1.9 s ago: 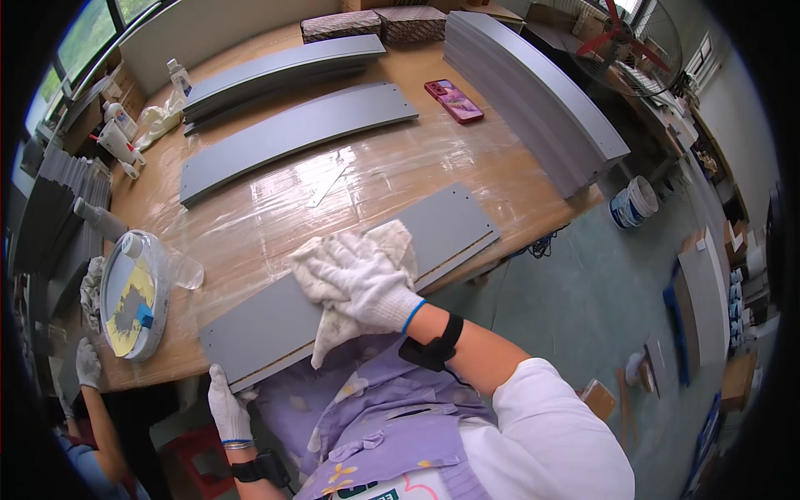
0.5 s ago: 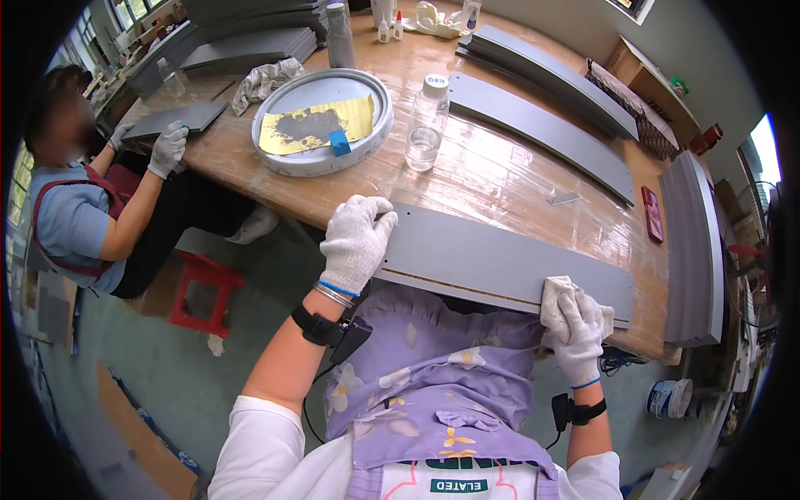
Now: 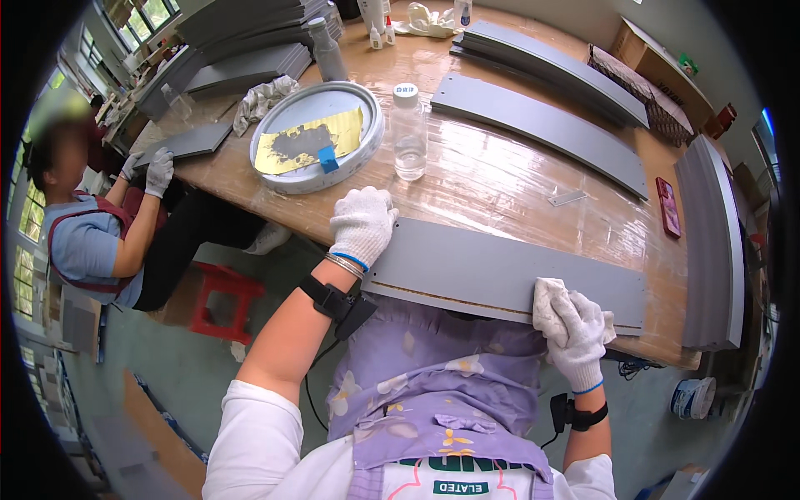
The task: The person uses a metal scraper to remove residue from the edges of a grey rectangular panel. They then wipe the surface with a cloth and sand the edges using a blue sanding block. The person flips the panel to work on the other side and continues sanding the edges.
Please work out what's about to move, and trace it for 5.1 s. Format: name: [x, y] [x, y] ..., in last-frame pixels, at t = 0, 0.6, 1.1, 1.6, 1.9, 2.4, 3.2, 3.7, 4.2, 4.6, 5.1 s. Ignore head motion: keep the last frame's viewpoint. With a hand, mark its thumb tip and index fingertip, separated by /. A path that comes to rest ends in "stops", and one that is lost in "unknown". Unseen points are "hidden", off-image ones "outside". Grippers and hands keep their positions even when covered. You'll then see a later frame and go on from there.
grey rectangular panel: [506, 274] [512, 275] [519, 276] [514, 278] [523, 275] [603, 255] [562, 276] [569, 335] [545, 338] [524, 324] [530, 321]
off-white cloth: [556, 307] [555, 308] [561, 299] [625, 290] [651, 282] [528, 236] [668, 236] [681, 316] [670, 332] [642, 302] [438, 376]
left hand: [398, 216]/[387, 214] [401, 218]/[389, 212] [493, 281]/[492, 242] [422, 292]/[415, 242] [419, 285]/[438, 257] [459, 284]/[461, 249] [383, 289]/[384, 260] [385, 308]/[392, 298] [380, 295]/[394, 295] [371, 275]/[414, 282] [358, 264]/[423, 273]
right hand: [555, 331]/[559, 300] [552, 332]/[558, 301] [548, 310]/[561, 275] [617, 293]/[636, 266] [642, 287]/[661, 259] [528, 252]/[541, 208] [681, 223]/[691, 216] [677, 316]/[700, 298] [656, 337]/[667, 329] [623, 314]/[648, 299] [427, 400]/[402, 382]

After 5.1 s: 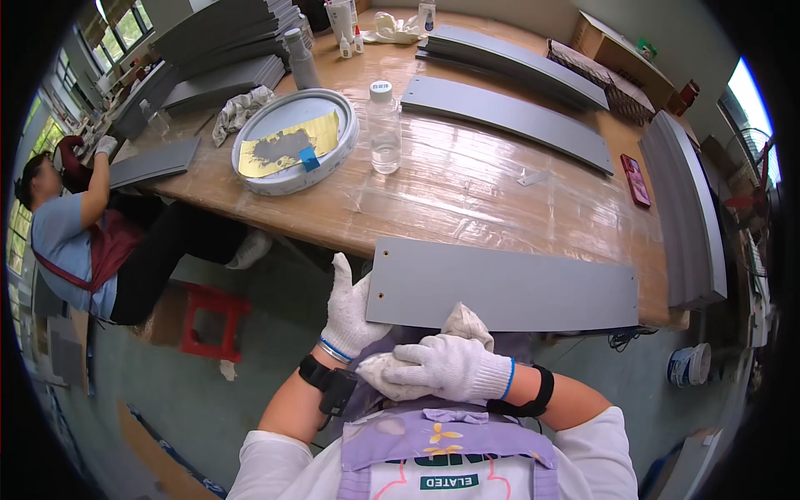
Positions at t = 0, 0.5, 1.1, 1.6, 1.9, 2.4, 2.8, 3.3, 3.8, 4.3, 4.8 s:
grey rectangular panel: [512, 289] [509, 292] [506, 294] [498, 296] stops
off-white cloth: [431, 356] [550, 370] [532, 364] [531, 366] [528, 364] stops
left hand: [341, 252]/[404, 257] [359, 254]/[397, 263] [372, 271]/[382, 273] [358, 264]/[370, 263] [373, 274]/[383, 267] [376, 271]/[385, 270] [374, 273]/[381, 267] [375, 270]/[382, 266] [362, 274]/[366, 262] [363, 283]/[372, 271] [366, 280]/[372, 271]
right hand: [423, 382]/[396, 367] [565, 341]/[533, 342] [546, 343]/[527, 345] [547, 338]/[520, 342] [549, 334]/[522, 340] [549, 329]/[520, 340] [547, 331]/[520, 341] [542, 335]/[520, 343] [518, 362]/[520, 341] [519, 360]/[522, 338] [519, 360]/[529, 330]

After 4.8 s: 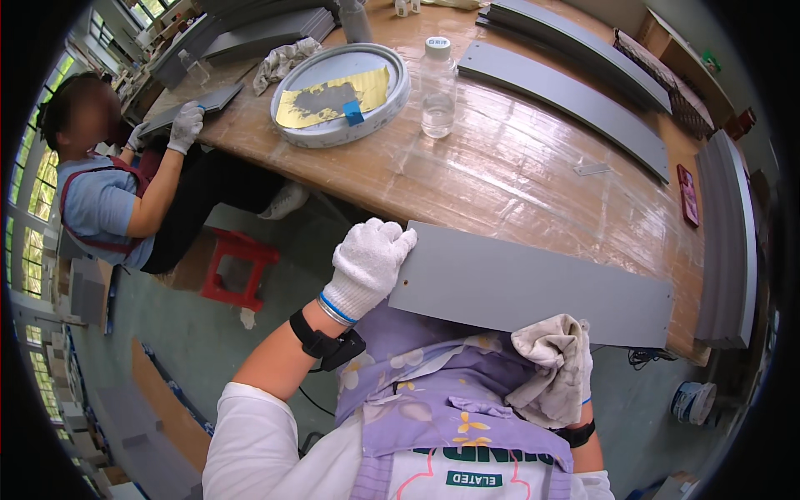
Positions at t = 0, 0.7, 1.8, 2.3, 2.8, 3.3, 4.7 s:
grey rectangular panel: [535, 287] [538, 287] [505, 242] [494, 235] [494, 235] [495, 260] [484, 245]
off-white cloth: [550, 362] [549, 364] [463, 161] stops
blue sanding block: [352, 112] [352, 112] [352, 112] [349, 110] [397, 136] [352, 223] [367, 147]
left hand: [402, 249]/[410, 240] [415, 277]/[420, 267] [448, 253]/[462, 255] [453, 246]/[471, 252] stops
right hand: [543, 362]/[560, 333] [557, 354]/[555, 338] [455, 106]/[467, 87] [349, 119]/[370, 106] [412, 142]/[400, 122] [380, 218]/[340, 216] [374, 145]/[368, 127]

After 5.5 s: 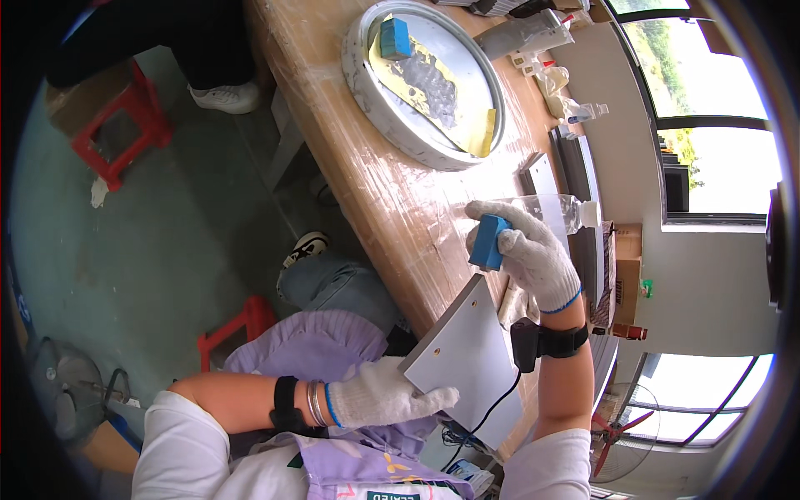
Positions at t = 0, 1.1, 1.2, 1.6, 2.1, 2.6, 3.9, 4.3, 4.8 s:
grey rectangular panel: [478, 372] [459, 363] [455, 386] [454, 298] [453, 364] [459, 360] [449, 374] stops
blue sanding block: [489, 242] [453, 257] [408, 302] [376, 328] [461, 252] [482, 287] [507, 346] [533, 400] [532, 409]
left hand: [452, 401]/[448, 376] [429, 355]/[428, 343] [428, 358]/[422, 338] [425, 365]/[422, 328] [426, 355]/[420, 352] [415, 355]/[412, 358] [403, 348]/[408, 358] [400, 341]/[402, 349] [406, 334]/[403, 339]
right hand: [492, 241]/[471, 213] [448, 280]/[454, 233] [415, 326]/[408, 272] [395, 347]/[367, 299] [467, 268]/[468, 225] [480, 292]/[488, 264] [496, 351]/[514, 332] [528, 402]/[538, 392] [528, 412]/[536, 402]

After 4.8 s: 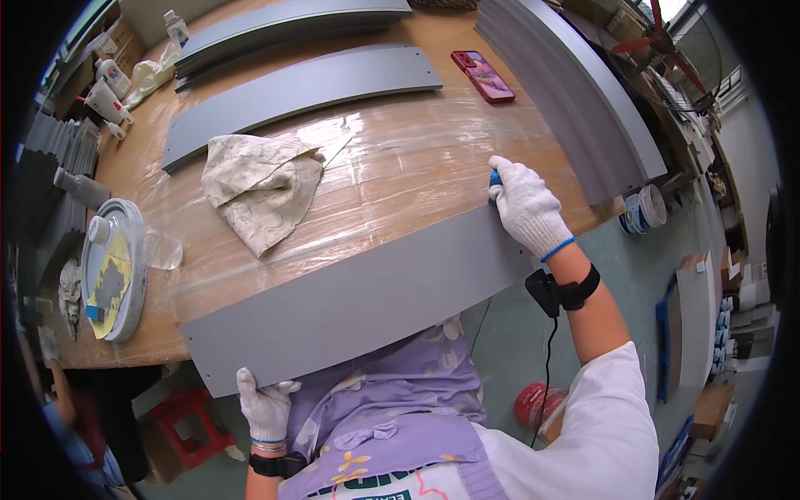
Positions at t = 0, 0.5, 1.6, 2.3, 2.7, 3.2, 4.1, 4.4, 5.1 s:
grey rectangular panel: [365, 300] [366, 293] [354, 306] [369, 296] [359, 296] [373, 288] [365, 289] [358, 305] [346, 325]
blue sanding block: [495, 182] [521, 170] [365, 232] [529, 185] [553, 247] [536, 293] [512, 303] [543, 284] [547, 239]
left hand: [238, 367]/[259, 358] [232, 367]/[252, 358] [274, 358]/[292, 350] [265, 358]/[282, 352] [238, 357]/[251, 353] [318, 327]/[338, 320] [307, 335]/[331, 328] [281, 365]/[311, 347] [268, 381]/[298, 359]
right hand: [501, 187]/[496, 163] [522, 174]/[521, 155] [374, 241]/[359, 211] [531, 187]/[539, 160] [571, 247]/[554, 235] [548, 295]/[540, 281] [514, 304]/[516, 287] [553, 280]/[541, 265] [555, 238]/[547, 212]

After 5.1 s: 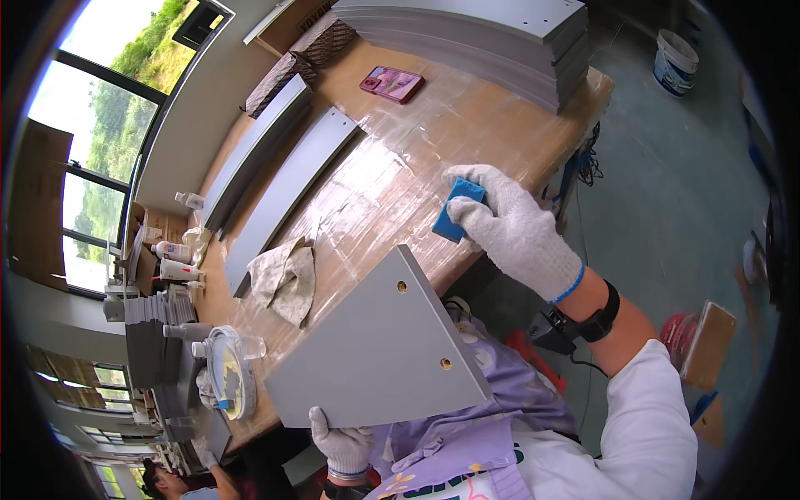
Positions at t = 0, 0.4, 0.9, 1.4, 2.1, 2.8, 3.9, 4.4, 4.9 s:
grey rectangular panel: [365, 355] [391, 353] [404, 351] [404, 352] [400, 341] [393, 326] [393, 309] [388, 309] [374, 312]
blue sanding block: [458, 210] [505, 222] [503, 271] [494, 254] [507, 291] [535, 339] [505, 269] [442, 315] [409, 332]
left hand: [310, 407]/[331, 388] [332, 399]/[357, 385] [351, 392]/[372, 378] [351, 387]/[373, 376] [346, 381]/[368, 366] [340, 368]/[362, 355] [362, 353]/[394, 347] [348, 362]/[380, 355] [331, 374]/[356, 364]
right hand: [453, 208]/[449, 182] [499, 224]/[499, 191] [507, 283]/[491, 248] [499, 263]/[484, 231] [512, 304]/[492, 272] [542, 347]/[519, 320] [500, 282]/[509, 249] [440, 329]/[437, 300] [413, 344]/[398, 320]

